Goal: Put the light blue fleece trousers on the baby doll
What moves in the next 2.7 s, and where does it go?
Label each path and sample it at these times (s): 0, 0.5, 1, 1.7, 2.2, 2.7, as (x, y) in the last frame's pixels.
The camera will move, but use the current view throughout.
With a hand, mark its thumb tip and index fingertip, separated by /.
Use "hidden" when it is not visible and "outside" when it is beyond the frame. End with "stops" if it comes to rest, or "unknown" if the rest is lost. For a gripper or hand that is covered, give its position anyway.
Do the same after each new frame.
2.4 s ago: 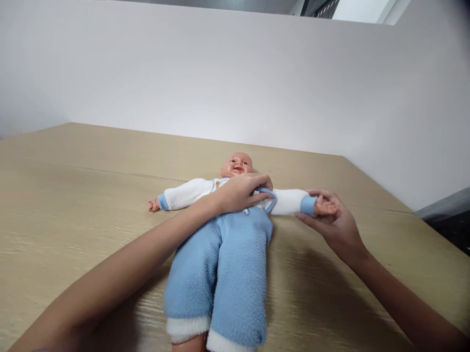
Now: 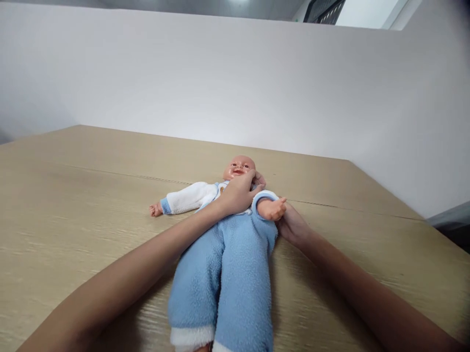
left hand: (264, 186)/(263, 185) (258, 185)/(262, 183) (259, 188)/(263, 186) (261, 191)/(259, 186) (278, 201)/(274, 199) (275, 213)/(263, 215)

